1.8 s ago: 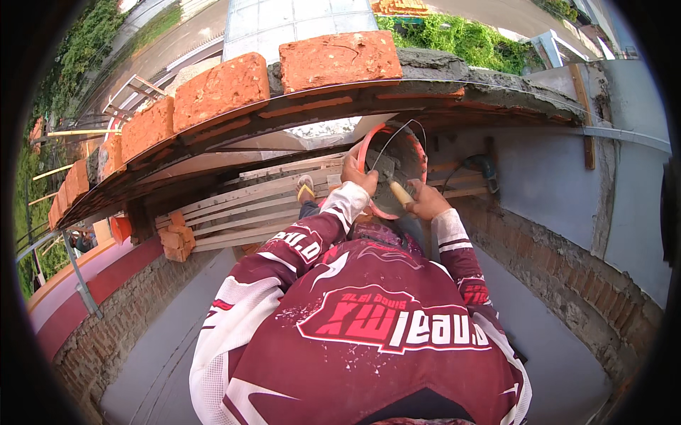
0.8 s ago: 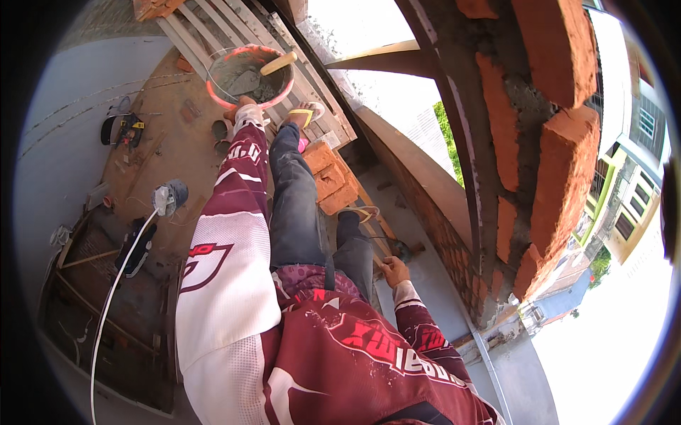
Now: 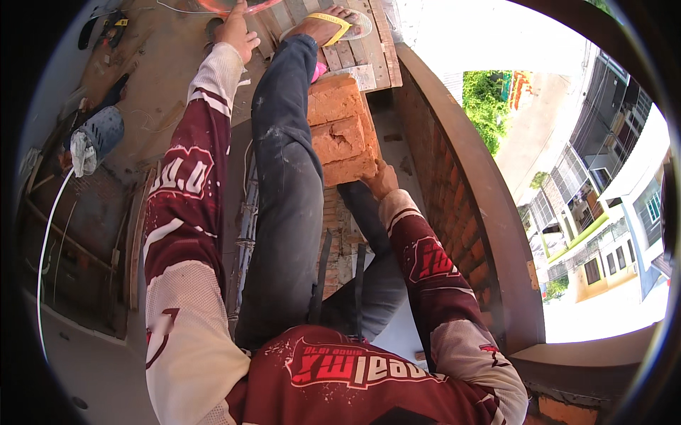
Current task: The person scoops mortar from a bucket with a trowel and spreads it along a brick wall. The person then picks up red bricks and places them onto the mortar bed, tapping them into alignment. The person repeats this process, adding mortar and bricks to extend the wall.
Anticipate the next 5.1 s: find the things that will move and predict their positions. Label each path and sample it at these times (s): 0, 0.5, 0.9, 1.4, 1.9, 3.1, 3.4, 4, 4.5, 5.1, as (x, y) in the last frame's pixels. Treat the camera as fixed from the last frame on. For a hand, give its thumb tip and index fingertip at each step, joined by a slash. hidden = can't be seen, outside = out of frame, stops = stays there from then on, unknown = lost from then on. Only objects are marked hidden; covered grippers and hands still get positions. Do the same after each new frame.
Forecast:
orange mortar bucket: (238, 3) outside stops
whole red brick: (347, 169) (339, 170) (352, 167) (351, 167) (361, 158) (431, 347) (452, 386) (496, 370) (501, 360) (503, 356)
chipped red brick: (337, 139) (337, 139) (333, 141) (334, 143) (339, 151) (135, 87) (122, 181) (203, 294) (193, 315) (177, 278)
left hand: (245, 1)/(241, 14) (357, 153)/(333, 157) (341, 64)/(322, 43) (352, 35)/(352, 22) (350, 120)/(325, 119) (113, 73)/(84, 97) (154, 191)/(98, 154) (249, 333)/(162, 269) (368, 336)/(240, 252) (401, 277)/(273, 188)
right hand: (364, 175)/(376, 160) (362, 158)/(380, 156) (342, 170)/(353, 173) (340, 167)/(349, 168) (337, 164)/(339, 164) (413, 376)/(444, 333) (428, 397)/(461, 382) (476, 373)/(505, 369) (481, 363)/(511, 359) (482, 357)/(514, 359)

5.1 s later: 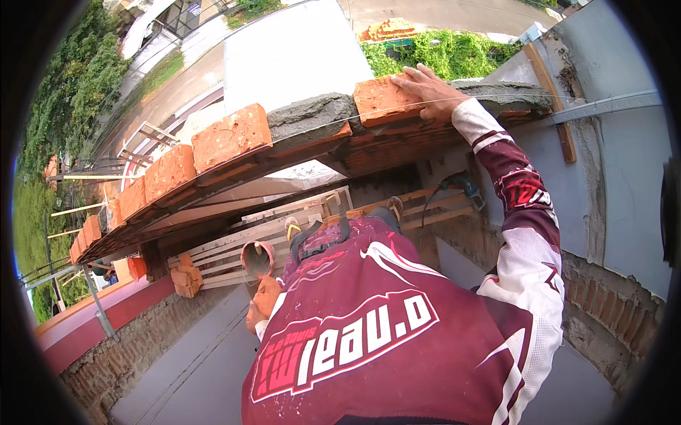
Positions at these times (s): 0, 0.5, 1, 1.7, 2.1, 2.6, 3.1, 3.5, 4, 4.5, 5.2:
whole red brick: (388, 99) (389, 101) (391, 102) (398, 100) (398, 100) (398, 100) (398, 100) (387, 103) (410, 109) (386, 199) (361, 207)
chipped red brick: (266, 296) (250, 271) (273, 239) (359, 205) (397, 188) (393, 194) (357, 200) (286, 231) (269, 253) (302, 225) (309, 246)
left hand: (259, 249)/(255, 265) (240, 269)/(228, 282) (269, 238)/(251, 242) (343, 188)/(331, 193) (382, 171)/(366, 181) (370, 178)/(366, 186) (341, 201)/(336, 198) (276, 239)/(273, 236) (262, 257)/(261, 258) (292, 232)/(292, 230) (302, 249)/(301, 253)
right hand: (426, 111)/(390, 76) (426, 113)/(393, 80) (427, 117)/(396, 81) (385, 223)/(382, 224) (403, 202)/(400, 197) (396, 204)/(393, 200) (408, 182)/(423, 162) (419, 121)/(394, 70) (426, 130)/(417, 81) (385, 214)/(391, 174) (364, 205)/(359, 203)

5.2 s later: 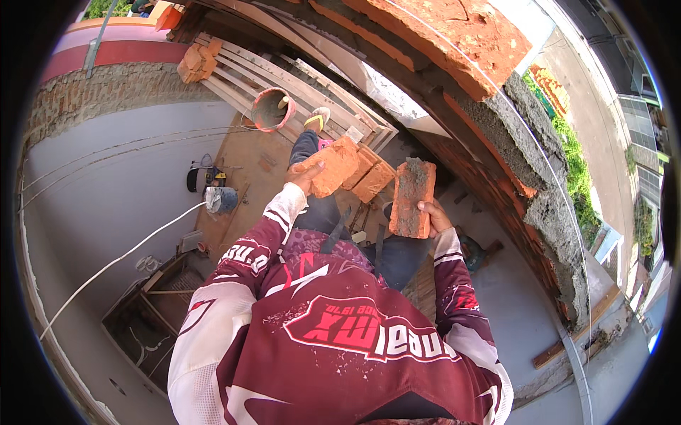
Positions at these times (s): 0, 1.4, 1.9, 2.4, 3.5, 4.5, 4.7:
whole red brick: (412, 199) (360, 176) (381, 176) (381, 176) (435, 274) (457, 316) (452, 319)
chipped red brick: (330, 167) (354, 192) (348, 180) (338, 154) (380, 162) (556, 197) (551, 195)
left hand: (322, 164)/(316, 162) (351, 188)/(346, 189) (348, 179)/(338, 188) (338, 151)/(321, 156) (371, 148)/(368, 134) (568, 191)/(563, 155) (557, 188)/(559, 149)
right hand: (418, 205)/(413, 192) (368, 189)/(374, 175) (378, 181)/(387, 171) (379, 182)/(390, 170) (441, 307)/(443, 270) (451, 341)/(459, 311) (446, 344)/(454, 314)

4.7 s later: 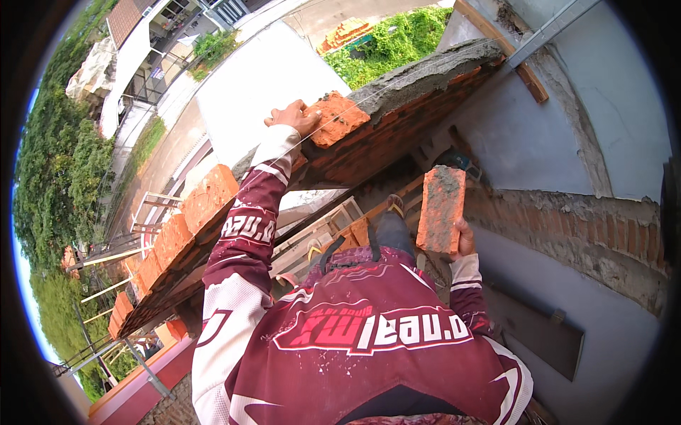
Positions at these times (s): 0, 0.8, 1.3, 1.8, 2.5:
whole red brick: (441, 209) (434, 206) (442, 204) (453, 196) (381, 90)
chipped red brick: (334, 118) (332, 122) (357, 127) (347, 208) (288, 290)
left hand: (322, 117)/(301, 112) (332, 144)/(311, 109) (356, 155)/(334, 104) (348, 233)/(328, 189) (301, 296)/(271, 292)
right hand: (459, 220)/(443, 205) (451, 216)/(437, 200) (457, 216)/(444, 201) (478, 200)/(456, 187) (407, 110)/(379, 74)

